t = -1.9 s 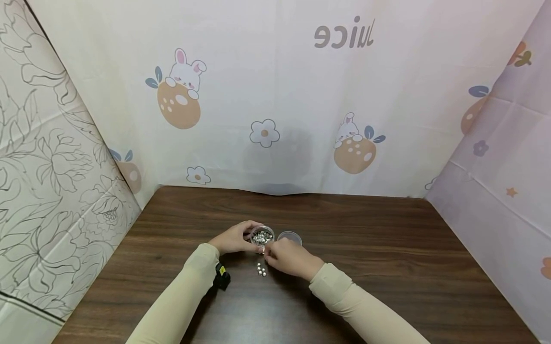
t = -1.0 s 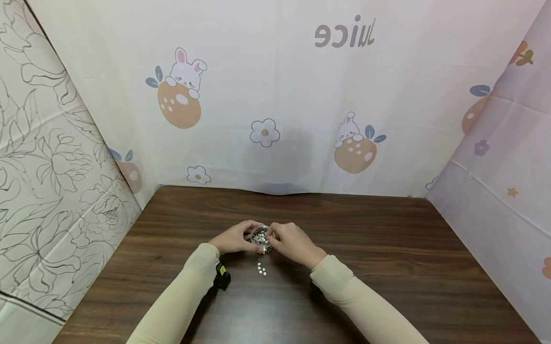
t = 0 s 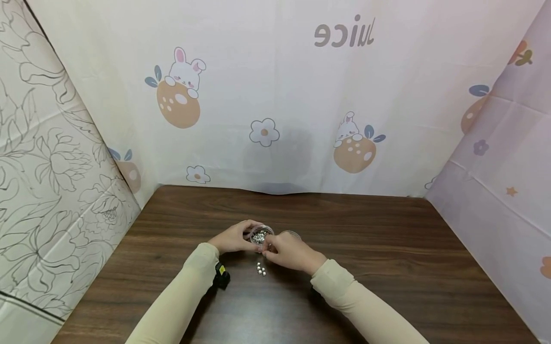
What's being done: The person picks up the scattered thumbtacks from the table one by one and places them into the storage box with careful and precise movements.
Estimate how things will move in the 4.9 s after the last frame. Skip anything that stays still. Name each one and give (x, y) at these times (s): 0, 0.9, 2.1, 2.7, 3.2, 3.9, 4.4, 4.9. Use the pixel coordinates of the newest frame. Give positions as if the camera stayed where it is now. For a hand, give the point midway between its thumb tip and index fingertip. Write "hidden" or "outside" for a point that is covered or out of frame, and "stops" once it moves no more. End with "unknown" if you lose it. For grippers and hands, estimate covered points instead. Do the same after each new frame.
silver thumbtack: (263, 268) (262, 267) (263, 262) (267, 244) (267, 236) hidden hidden hidden
right hand: (272, 255) (271, 269) (270, 262) (275, 246) (276, 239) (274, 241) (273, 249) (272, 265)

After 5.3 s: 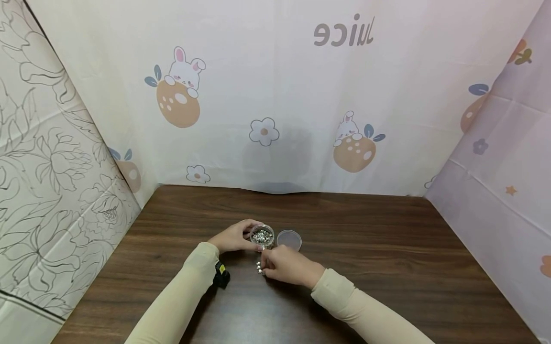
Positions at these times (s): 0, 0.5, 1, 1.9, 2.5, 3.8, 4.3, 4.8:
silver thumbtack: (263, 272) (263, 273) (263, 272) (265, 256) (267, 238) hidden hidden hidden
right hand: (271, 273) (271, 276) (272, 275) (274, 259) (276, 241) (275, 242) unknown

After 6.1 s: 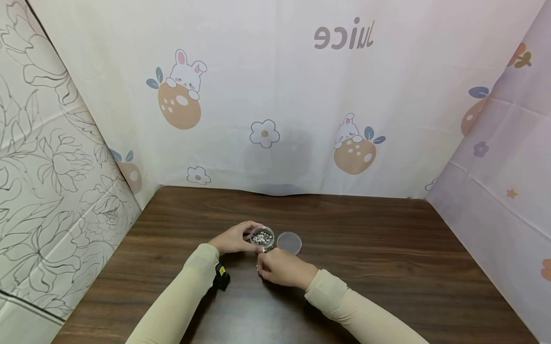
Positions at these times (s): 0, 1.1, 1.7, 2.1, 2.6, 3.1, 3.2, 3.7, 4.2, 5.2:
silver thumbtack: (259, 272) (264, 246) (267, 237) hidden hidden hidden hidden hidden hidden hidden
silver thumbtack: (257, 269) (257, 269) (257, 269) (257, 269) (257, 269) (257, 269) (257, 269) (258, 269) (258, 270) (263, 240)
right hand: (268, 274) (272, 249) (276, 240) (274, 241) (272, 251) (266, 267) (265, 268) (266, 272) (267, 272) (271, 242)

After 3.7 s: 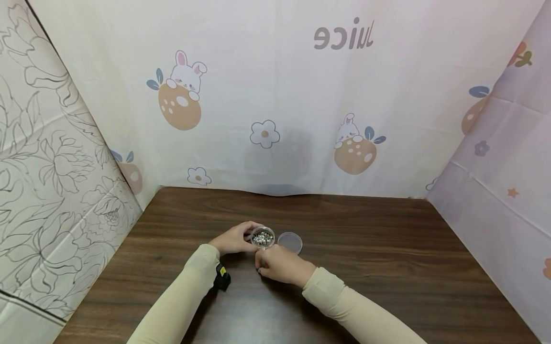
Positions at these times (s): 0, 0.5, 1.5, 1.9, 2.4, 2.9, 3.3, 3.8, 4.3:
silver thumbtack: (258, 269) (259, 270) (263, 240) (266, 237) hidden hidden hidden hidden hidden
right hand: (266, 272) (267, 272) (272, 242) (275, 239) (273, 236) unknown

